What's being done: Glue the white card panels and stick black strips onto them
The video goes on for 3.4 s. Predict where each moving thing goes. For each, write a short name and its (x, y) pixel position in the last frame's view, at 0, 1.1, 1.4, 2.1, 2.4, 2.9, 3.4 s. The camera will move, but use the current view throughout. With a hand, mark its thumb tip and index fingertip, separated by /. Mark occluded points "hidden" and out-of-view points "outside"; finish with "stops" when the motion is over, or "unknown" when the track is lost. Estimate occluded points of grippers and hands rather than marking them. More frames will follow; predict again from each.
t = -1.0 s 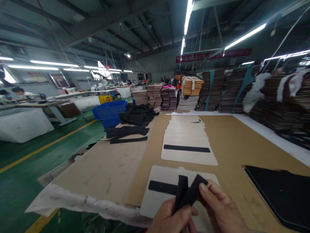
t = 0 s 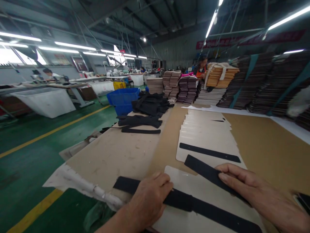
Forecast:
black strip: hidden (188, 178) (200, 180) (207, 180) (207, 179) (205, 180) (201, 182)
black strip: (153, 193) (152, 194) (149, 192) (148, 188) (149, 188) (147, 187) (149, 186)
left hand: (160, 200)/(173, 190) (162, 203)/(171, 180) (159, 200)/(172, 179) (155, 193)/(171, 178) (155, 193)/(171, 177) (156, 192)/(171, 177) (163, 186)/(177, 175)

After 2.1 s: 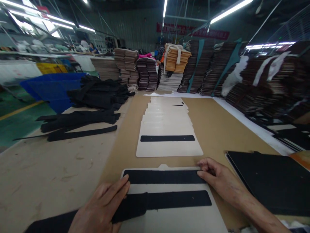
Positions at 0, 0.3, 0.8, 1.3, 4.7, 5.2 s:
white card panel: (168, 138) (168, 138) (168, 138) (168, 138) hidden (173, 194)
black strip: (165, 177) (164, 176) (163, 175) (156, 175) (250, 158) (250, 158)
black strip: (94, 215) (96, 214) (92, 215) (95, 213) outside outside
left hand: (109, 213)/(129, 185) (109, 213)/(129, 184) (109, 212)/(130, 182) (117, 201)/(138, 177) outside outside
right hand: (199, 171)/(200, 169) (199, 170)/(199, 168) (200, 170)/(195, 170) (197, 184)/(173, 170) unknown

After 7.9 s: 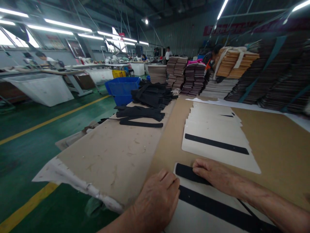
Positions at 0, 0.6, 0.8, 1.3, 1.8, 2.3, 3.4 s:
black strip: (218, 184) (213, 182) (213, 182) (216, 181) (217, 181) (216, 181) (210, 178)
left hand: (178, 193)/(181, 188) (176, 191)/(180, 182) (176, 194)/(181, 183) (173, 188)/(180, 182) (172, 185)/(179, 179) (170, 187)/(178, 179) (198, 209)/(189, 172)
right hand: (195, 169)/(199, 176) (196, 170)/(196, 173) (194, 170)/(195, 173) (257, 195)/(257, 196) (266, 198)/(261, 198) (267, 198)/(265, 197) (269, 213)/(233, 182)

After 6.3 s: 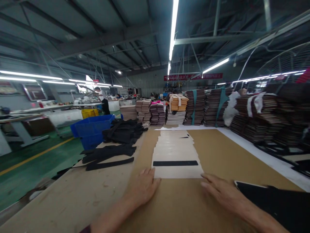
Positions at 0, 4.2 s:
white card panel: (176, 163) outside
left hand: (158, 178)/(155, 170) outside
right hand: (205, 185)/(202, 180) outside

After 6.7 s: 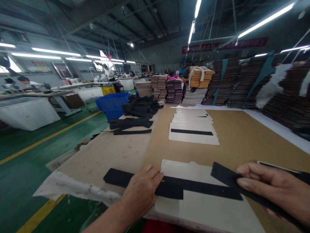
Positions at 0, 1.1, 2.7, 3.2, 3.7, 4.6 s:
white card panel: (203, 197) (203, 197) (203, 197) (203, 197) (203, 197) (199, 190)
black strip: hidden (198, 170) (196, 172) (192, 171) (191, 170) (189, 167)
black strip: (143, 184) (151, 186) (143, 180) (143, 180) (142, 180) (142, 177)
left hand: (151, 191)/(163, 179) (161, 192)/(167, 179) (151, 189)/(167, 176) unknown

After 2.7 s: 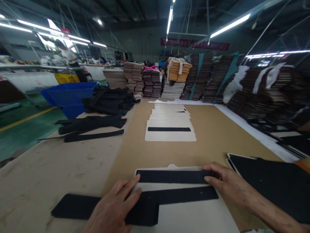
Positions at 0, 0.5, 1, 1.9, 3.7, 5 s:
white card panel: (182, 203) (182, 203) (182, 203) (176, 198) (273, 184) (273, 184)
black strip: (175, 177) (171, 175) (171, 174) (168, 171) (274, 167) (274, 167)
black strip: (107, 209) (106, 209) (105, 209) (104, 204) (111, 160) outside
right hand: (206, 177)/(201, 174) (205, 170)/(203, 169) (205, 170)/(202, 166) (219, 185)/(198, 169) (231, 142)/(226, 136) outside/(146, 213)

